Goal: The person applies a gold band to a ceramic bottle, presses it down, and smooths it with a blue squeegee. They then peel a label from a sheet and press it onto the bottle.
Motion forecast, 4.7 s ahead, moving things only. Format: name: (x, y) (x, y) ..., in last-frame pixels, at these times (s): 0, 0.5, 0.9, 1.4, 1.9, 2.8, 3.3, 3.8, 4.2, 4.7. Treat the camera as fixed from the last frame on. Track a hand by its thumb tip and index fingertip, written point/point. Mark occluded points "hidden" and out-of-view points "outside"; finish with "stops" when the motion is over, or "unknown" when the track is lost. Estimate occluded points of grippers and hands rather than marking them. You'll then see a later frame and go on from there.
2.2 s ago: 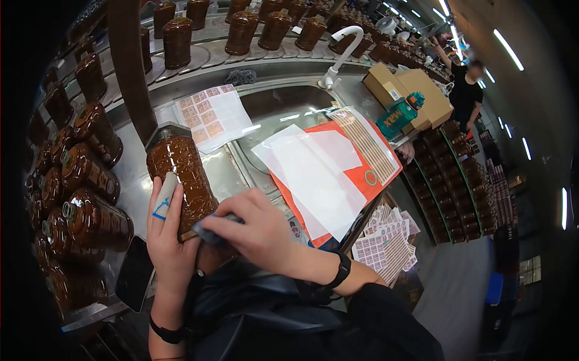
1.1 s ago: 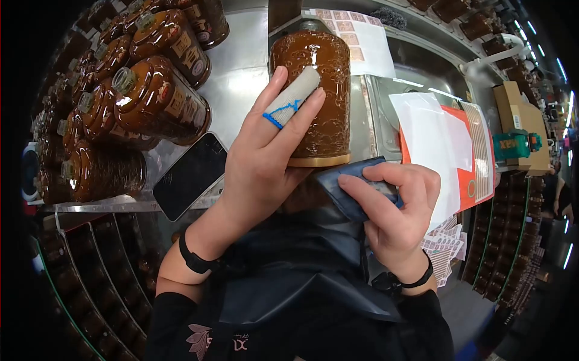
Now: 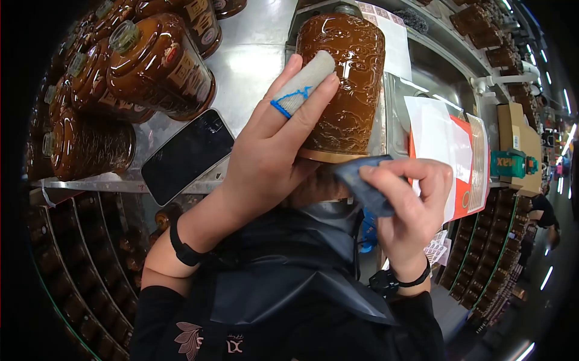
blue squeegee: (369, 183) (375, 181) (371, 184) (387, 175) (402, 179) (398, 182) (376, 180) (376, 181) (369, 179) (361, 184)
left hand: (319, 144)/(343, 82) (310, 145)/(327, 81) (310, 145)/(312, 76) (309, 146)/(303, 73) (325, 155)/(322, 74) (306, 148)/(300, 74) (335, 148)/(379, 101) (318, 143)/(365, 93) (314, 141)/(355, 90) (309, 141)/(351, 90)
right hand: (374, 189)/(365, 166) (384, 191)/(370, 168) (384, 190)/(373, 167) (375, 176)/(395, 150) (389, 177)/(404, 160) (388, 176)/(396, 164) (388, 190)/(376, 173) (383, 192)/(373, 177) (375, 189)/(373, 176) (371, 195)/(361, 177)

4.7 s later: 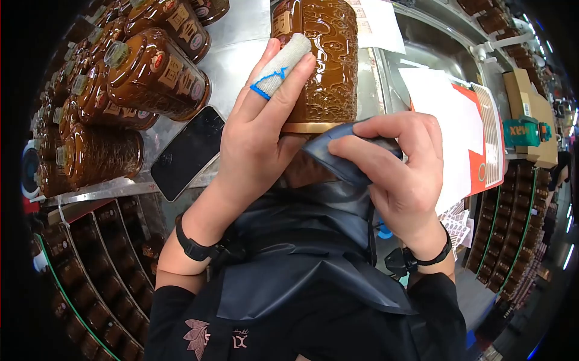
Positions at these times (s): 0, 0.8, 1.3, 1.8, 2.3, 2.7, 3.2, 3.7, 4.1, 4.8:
blue squeegee: (348, 152) (369, 165) (361, 168) (362, 158) (360, 148) (371, 160) (376, 155) (365, 163) (364, 152) (360, 152)
left hand: (297, 119)/(320, 59) (293, 121)/(317, 59) (299, 122)/(310, 61) (301, 120)/(315, 59) (301, 121)/(294, 61) (301, 120)/(298, 58) (291, 120)/(276, 61) (294, 123)/(275, 66) (296, 118)/(297, 49) (308, 109)/(344, 61)
right hand: (364, 164)/(345, 142) (377, 172)/(361, 150) (371, 176)/(358, 157) (365, 176)/(352, 154) (370, 167)/(357, 144) (380, 169)/(367, 151) (385, 163)/(380, 144) (378, 164)/(368, 149) (381, 160)/(364, 140) (364, 167)/(357, 145)

